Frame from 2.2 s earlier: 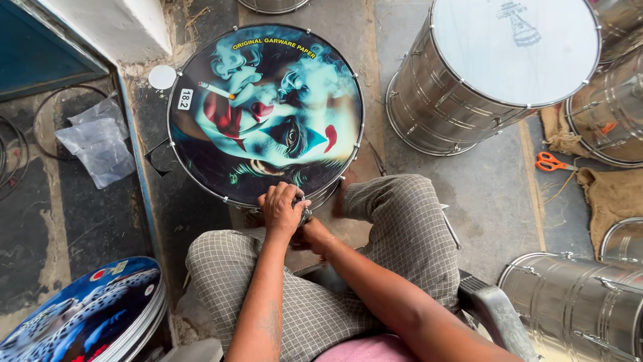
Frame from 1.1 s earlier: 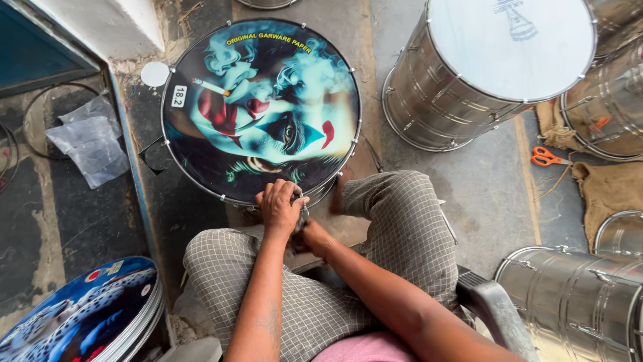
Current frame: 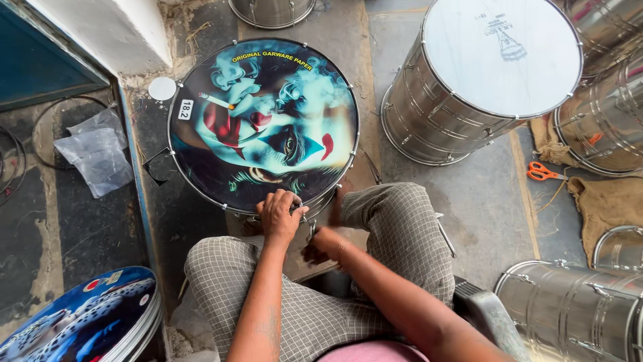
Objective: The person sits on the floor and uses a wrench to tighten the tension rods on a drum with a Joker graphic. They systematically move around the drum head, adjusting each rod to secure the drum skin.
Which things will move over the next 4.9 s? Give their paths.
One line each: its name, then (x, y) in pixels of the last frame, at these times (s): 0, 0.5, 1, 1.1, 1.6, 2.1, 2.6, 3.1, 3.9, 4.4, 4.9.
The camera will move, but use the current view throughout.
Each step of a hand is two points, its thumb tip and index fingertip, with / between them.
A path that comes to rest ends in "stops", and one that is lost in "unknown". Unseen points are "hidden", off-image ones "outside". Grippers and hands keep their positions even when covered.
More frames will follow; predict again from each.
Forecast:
steel drum with Joker graphic head: (263, 127) (262, 127) (261, 127) (260, 127) (260, 127) (251, 129) (268, 134) (274, 147) (263, 129) (265, 127) (260, 131)
small metal wrench: (311, 230) (316, 227) (319, 224) (320, 224) (332, 199) (347, 170) (364, 136) (333, 231) (290, 230) (290, 236) (289, 242)
left hand: (307, 208)/(297, 203) (305, 210)/(296, 205) (306, 209)/(296, 203) (305, 208)/(295, 203) (305, 210)/(295, 204) (291, 210)/(279, 200) (259, 209)/(242, 211) (221, 172)/(173, 169) (292, 210)/(276, 203) (298, 216)/(281, 210) (299, 214)/(281, 206)
right hand: (307, 238)/(304, 241) (292, 226)/(289, 229) (325, 219)/(326, 221) (318, 230)/(318, 233) (286, 227)/(285, 226) (331, 214)/(335, 211) (351, 141)/(355, 144) (324, 224)/(331, 231) (285, 239)/(283, 239) (299, 224)/(302, 230) (316, 225)/(321, 232)

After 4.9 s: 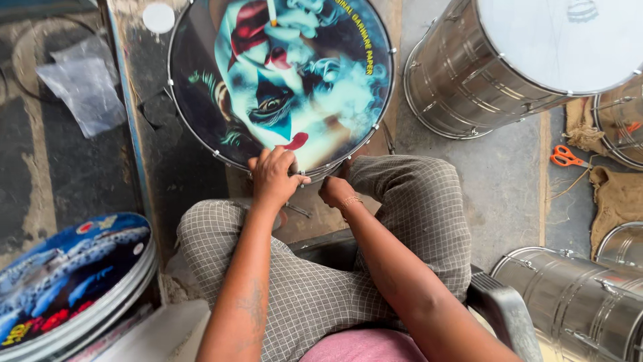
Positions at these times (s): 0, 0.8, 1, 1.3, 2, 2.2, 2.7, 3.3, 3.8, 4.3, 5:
steel drum with Joker graphic head: (279, 78) (269, 90) (268, 94) (287, 97) (273, 80) (278, 80) (284, 73) (283, 78) (285, 75) (285, 77) (285, 70)
small metal wrench: (297, 210) hidden hidden hidden (310, 210) (313, 204) (311, 199) (298, 198) (303, 189) (317, 184) (306, 186)
left hand: (311, 181)/(293, 169) (299, 188)/(294, 190) (299, 194)/(295, 195) (294, 208)/(293, 195) (296, 171)/(282, 158) (303, 178)/(285, 164) (310, 179)/(291, 166) stops
right hand: (324, 192)/(327, 200) (284, 221)/(288, 223) (285, 217)/(289, 220) (292, 205)/(295, 207) (316, 201)/(312, 201) (322, 194)/(320, 200) (318, 201)/(315, 200) (291, 198)/(295, 196) (286, 185)/(294, 182) (331, 187)/(333, 186) (293, 188)/(292, 188)

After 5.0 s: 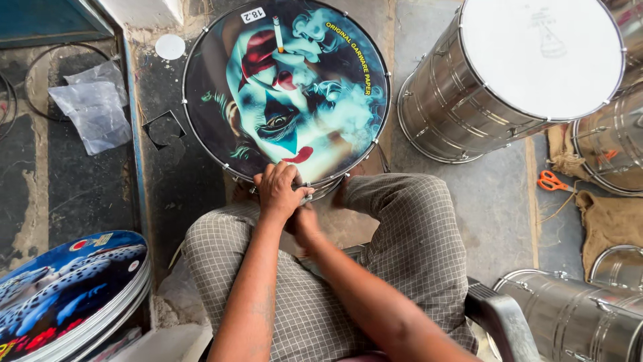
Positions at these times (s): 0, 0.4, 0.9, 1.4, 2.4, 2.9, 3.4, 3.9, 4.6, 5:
small metal wrench: (305, 200) (320, 207) hidden hidden (314, 198) (299, 208) (307, 211) (316, 214) (299, 205) (301, 208)
right hand: (291, 205)/(291, 205) (318, 216)/(320, 222) (294, 198)/(288, 195) (317, 209)/(320, 213) (322, 208)/(326, 211) (285, 211)/(284, 207) (320, 216)/(321, 212) (316, 226)/(314, 229) (282, 206)/(282, 202) (285, 198)/(286, 196)

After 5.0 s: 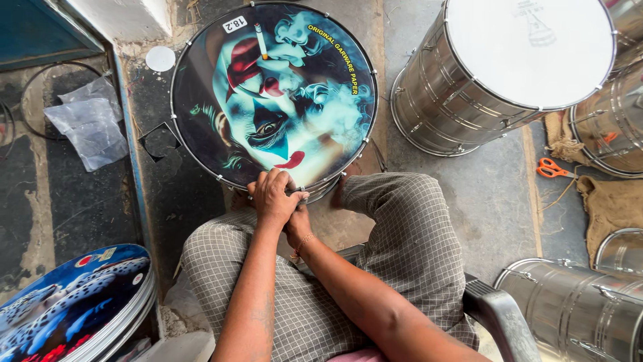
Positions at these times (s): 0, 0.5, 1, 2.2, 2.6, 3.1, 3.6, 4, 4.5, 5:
steel drum with Joker graphic head: (273, 99) (277, 102) (273, 102) (278, 109) (276, 105) (278, 107) (278, 100) (279, 103) (281, 103) (286, 102)
small metal wrench: (302, 209) (304, 213) (307, 217) hidden (389, 128) (380, 137) (345, 191) (333, 210) (315, 225) (265, 223)
left hand: (307, 195)/(290, 188) (310, 195)/(293, 187) (311, 195)/(291, 188) (308, 194)/(293, 184) (252, 178)/(230, 184) (243, 176)/(225, 177) (193, 162)/(195, 159) (207, 170)/(205, 167) (239, 176)/(230, 181) (258, 186)/(245, 190)
right hand: (284, 200)/(286, 197) (324, 209)/(322, 205) (303, 223)/(300, 228) (330, 219)/(334, 214) (366, 135)/(375, 141) (358, 144)/(368, 145) (331, 185)/(336, 190) (332, 203)/(329, 202) (311, 220)/(309, 220) (259, 232)/(259, 226)

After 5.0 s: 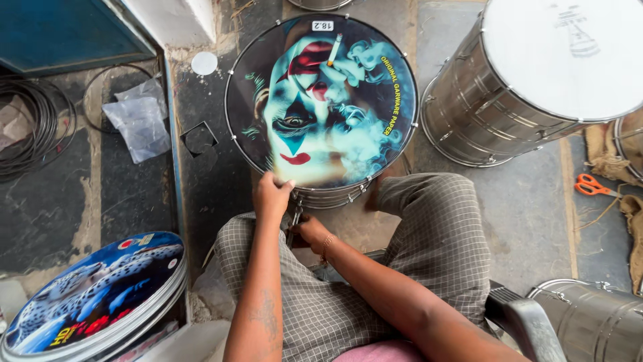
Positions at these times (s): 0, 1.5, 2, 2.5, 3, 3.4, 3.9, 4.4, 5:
steel drum with Joker graphic head: (320, 104) (321, 105) (321, 105) (319, 103) (321, 101) (322, 100) (322, 102) (321, 102) (294, 96)
small metal wrench: (295, 219) (304, 208) (312, 213) (314, 216) hidden hidden hidden hidden (333, 223)
left hand: (292, 181)/(280, 184) (315, 193)/(299, 184) (318, 190)/(303, 182) (316, 190)/(301, 182) (317, 193)/(302, 185) (318, 193)/(302, 185) (319, 193)/(304, 185) (305, 181)/(284, 174) (253, 158)/(241, 153)
right hand: (289, 227)/(289, 222) (292, 212)/(288, 212) (307, 219)/(309, 217) (309, 227)/(307, 230) (294, 197)/(292, 193) (290, 198)/(288, 195) (294, 197)/(288, 201) (327, 228)/(326, 218) (332, 223)/(328, 223)

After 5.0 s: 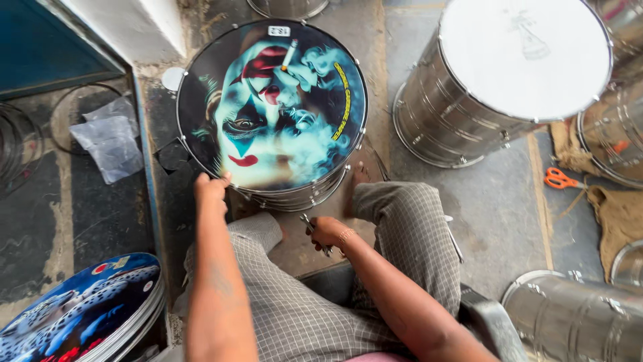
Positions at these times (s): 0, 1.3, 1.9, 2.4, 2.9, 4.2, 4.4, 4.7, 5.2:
steel drum with Joker graphic head: (271, 109) (286, 110) stops
small metal wrench: (314, 234) (313, 223) (320, 214) hidden hidden hidden hidden (308, 225) hidden
left hand: (231, 173)/(219, 168) (313, 198)/(297, 190) stops
right hand: (314, 234)/(311, 234) (307, 231)/(305, 233) (318, 220)/(321, 220) (293, 220)/(290, 219) (300, 208)/(295, 205) (324, 217)/(325, 217) (326, 213)/(329, 214) (303, 225)/(299, 227) (317, 218)/(317, 221)

